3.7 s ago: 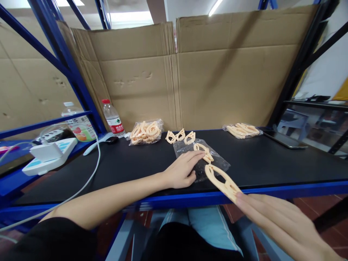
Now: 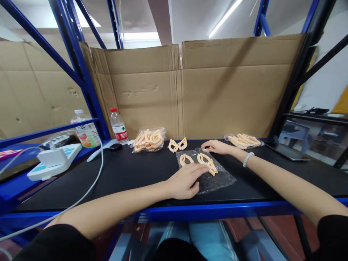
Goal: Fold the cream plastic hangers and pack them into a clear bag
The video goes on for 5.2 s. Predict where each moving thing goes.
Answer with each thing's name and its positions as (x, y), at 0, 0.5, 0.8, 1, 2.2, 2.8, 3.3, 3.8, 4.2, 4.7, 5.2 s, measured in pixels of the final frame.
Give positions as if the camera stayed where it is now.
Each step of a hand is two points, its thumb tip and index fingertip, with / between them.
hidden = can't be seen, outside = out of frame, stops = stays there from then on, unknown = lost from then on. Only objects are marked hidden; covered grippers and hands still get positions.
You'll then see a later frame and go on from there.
clear plastic bag: (207, 170) (207, 170) (207, 170) (207, 170) (205, 168) (200, 165) (207, 170) stops
cream folding plastic hanger: (208, 149) (219, 152) (235, 170) (239, 172) (230, 190) (198, 157) stops
cream folding plastic hanger: (183, 144) (183, 144) (183, 144) (183, 144) (183, 144) (183, 144) (183, 144) (192, 148) (201, 148) (211, 147) (231, 171)
left hand: (197, 185)/(213, 171) (198, 184)/(213, 171) (197, 183)/(212, 171) (197, 183)/(212, 171) (196, 182)/(212, 164) (195, 181)/(211, 162) (200, 184)/(212, 180) stops
right hand: (205, 151)/(201, 150) (225, 153)/(217, 151) (243, 179)/(236, 171) (251, 185)/(242, 174) (284, 234)/(251, 213) (205, 174)/(201, 172) (193, 140)/(185, 139) (197, 147)/(193, 148) (206, 148)/(204, 147) (220, 152)/(214, 149) (246, 185)/(237, 181)

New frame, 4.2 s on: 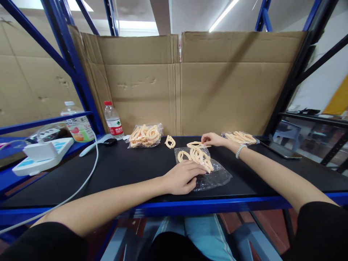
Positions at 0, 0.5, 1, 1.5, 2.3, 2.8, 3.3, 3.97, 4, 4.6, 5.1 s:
clear plastic bag: (203, 168) (203, 167) (201, 167) (202, 167) (196, 161) (197, 162) (202, 168) stops
cream folding plastic hanger: (198, 145) (208, 144) (227, 167) (246, 178) (189, 154) (186, 153) hidden hidden hidden hidden hidden
cream folding plastic hanger: (170, 141) (170, 141) (170, 141) (170, 141) (170, 141) (170, 141) (170, 142) (185, 142) (187, 142) (220, 155) (233, 173)
left hand: (195, 180)/(209, 176) (195, 179)/(208, 175) (195, 179)/(209, 175) (191, 174)/(209, 160) (190, 177)/(208, 158) (191, 177)/(209, 159) (194, 178)/(209, 171) (194, 179)/(208, 172) (193, 179)/(208, 172) (195, 177)/(210, 170) (194, 176)/(210, 169)
right hand: (202, 145)/(201, 144) (217, 149)/(210, 146) (241, 181)/(233, 177) (281, 205)/(268, 193) (197, 168)/(195, 168) (203, 180)/(201, 183) (178, 138)/(169, 139) (191, 141)/(187, 142) (193, 141)/(190, 142) (232, 163)/(222, 158) (249, 201)/(236, 188)

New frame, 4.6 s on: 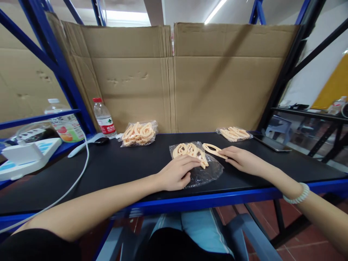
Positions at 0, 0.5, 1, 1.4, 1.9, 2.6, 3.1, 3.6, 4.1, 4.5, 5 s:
clear plastic bag: (197, 163) (195, 163) (196, 163) (192, 160) (196, 164) (192, 159) (193, 168) (192, 169) (190, 168) (190, 168) (192, 166)
cream folding plastic hanger: hidden hidden hidden hidden hidden (180, 157) (180, 169) (179, 169) (177, 168) (177, 168) (179, 165)
cream folding plastic hanger: (214, 151) (227, 169) (240, 179) (200, 159) hidden hidden hidden hidden hidden hidden hidden
cream folding plastic hanger: (202, 157) (202, 157) (202, 157) (202, 157) (202, 157) (201, 153) (204, 163) stops
left hand: (190, 173)/(204, 166) (189, 173)/(204, 165) (188, 172)/(204, 160) (186, 171)/(203, 154) (188, 164)/(202, 155) (178, 176)/(180, 181) (174, 181)/(174, 186) (167, 179)/(173, 171) (166, 181)/(171, 184) (166, 182)/(173, 181) (175, 193)/(175, 178)
right hand: (226, 159)/(217, 154) (243, 195)/(230, 183) (281, 232)/(258, 205) (202, 173)/(198, 174) (220, 166)/(208, 161) (217, 167)/(216, 172) (217, 170)/(218, 180) (215, 171)/(215, 162) (213, 171)/(208, 172) (216, 172)/(207, 170) (219, 184)/(211, 173)

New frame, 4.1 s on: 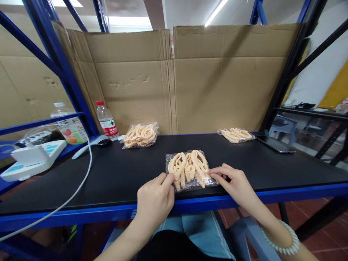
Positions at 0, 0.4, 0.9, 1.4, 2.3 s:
clear plastic bag: (190, 170) (190, 170) (191, 168) (191, 182) (188, 152)
cream folding plastic hanger: (176, 170) (177, 170) (178, 167) (176, 179) hidden
cream folding plastic hanger: (202, 166) (202, 166) (202, 165) (205, 176) hidden
left hand: (166, 183)/(170, 186) (166, 184)/(172, 183) (175, 195)/(174, 180) (167, 207)/(172, 202) (178, 135)/(177, 137)
right hand: (213, 173)/(208, 175) (216, 174)/(207, 173) (219, 187)/(211, 175) (223, 201)/(214, 192) (198, 141)/(202, 141)

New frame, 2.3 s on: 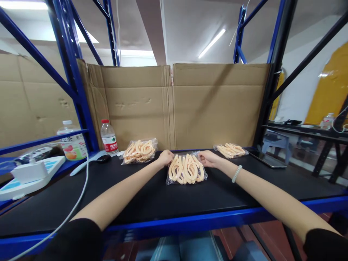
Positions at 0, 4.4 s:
clear plastic bag: (186, 168) (139, 145)
right hand: (196, 157)/(199, 157) (219, 137)/(222, 140)

